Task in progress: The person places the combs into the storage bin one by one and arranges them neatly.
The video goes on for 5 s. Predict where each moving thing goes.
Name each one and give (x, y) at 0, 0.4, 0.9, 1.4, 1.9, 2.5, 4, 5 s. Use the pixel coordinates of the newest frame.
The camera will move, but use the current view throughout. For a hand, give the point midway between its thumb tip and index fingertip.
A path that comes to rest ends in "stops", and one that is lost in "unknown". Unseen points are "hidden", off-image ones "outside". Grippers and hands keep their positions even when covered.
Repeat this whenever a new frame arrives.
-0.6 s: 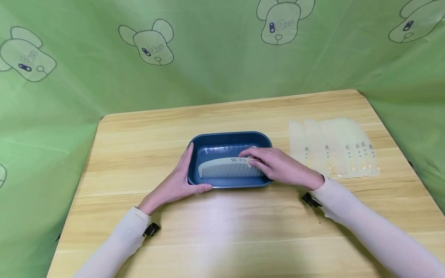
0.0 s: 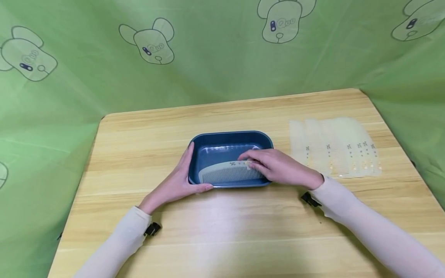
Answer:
right hand: (253, 162) (253, 164) (254, 166) (254, 167) (254, 166) (264, 151) (295, 145) (305, 148)

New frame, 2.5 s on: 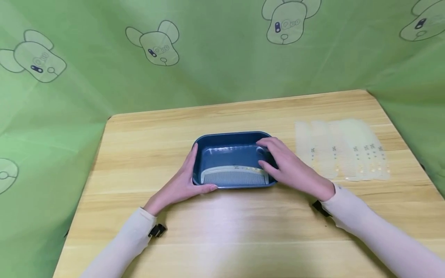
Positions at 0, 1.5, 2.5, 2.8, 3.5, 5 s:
translucent cream comb: (305, 148) (305, 148) (305, 148) (303, 146) (298, 145) (294, 138)
right hand: (268, 152) (299, 146) (310, 150) (313, 150) (313, 150) (313, 138)

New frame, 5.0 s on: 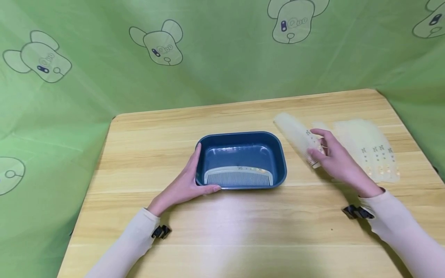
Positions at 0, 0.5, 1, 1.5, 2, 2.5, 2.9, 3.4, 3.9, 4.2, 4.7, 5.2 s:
translucent cream comb: (299, 139) (294, 136) (286, 139) (272, 146) (264, 151) (253, 155) (247, 159) (242, 167) (241, 170) (239, 172) stops
right hand: (319, 139) (316, 138) (309, 141) (298, 146) (290, 150) (277, 153) (272, 156) (266, 160) (262, 163) (261, 164) stops

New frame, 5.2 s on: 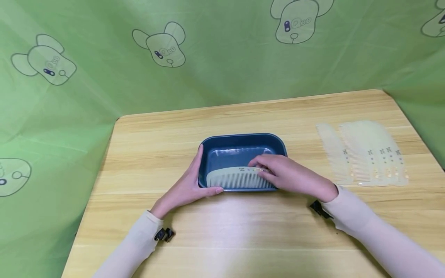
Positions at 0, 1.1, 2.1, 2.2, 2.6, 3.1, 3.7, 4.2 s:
right hand: (262, 169) (261, 172) (261, 170) (262, 169) (273, 163) (284, 158) (296, 154) (314, 152)

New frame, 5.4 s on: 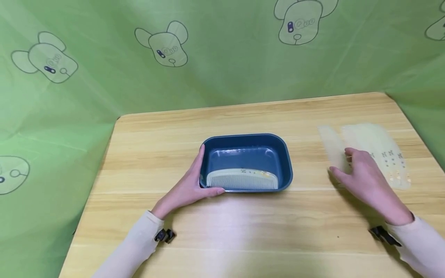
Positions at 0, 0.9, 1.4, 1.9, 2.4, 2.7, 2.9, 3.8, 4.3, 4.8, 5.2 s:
translucent cream comb: (338, 153) (334, 151) (328, 147) (329, 146) (320, 145) (317, 141) (312, 141) (286, 146) (275, 150) (267, 154) (260, 156)
right hand: (347, 158) (350, 159) (347, 154) (349, 148) (343, 149) (340, 146) (337, 146) (313, 149) (303, 152) (296, 154) (289, 156)

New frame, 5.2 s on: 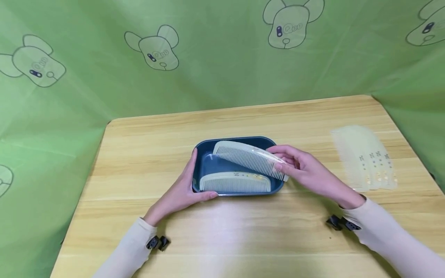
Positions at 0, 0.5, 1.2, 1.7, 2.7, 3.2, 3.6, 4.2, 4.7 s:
translucent cream comb: (252, 158) (243, 165) (238, 174) (237, 178) stops
right hand: (281, 158) (273, 161) (266, 167) (262, 170) (260, 175) (259, 176) (259, 177) (260, 173) (269, 169)

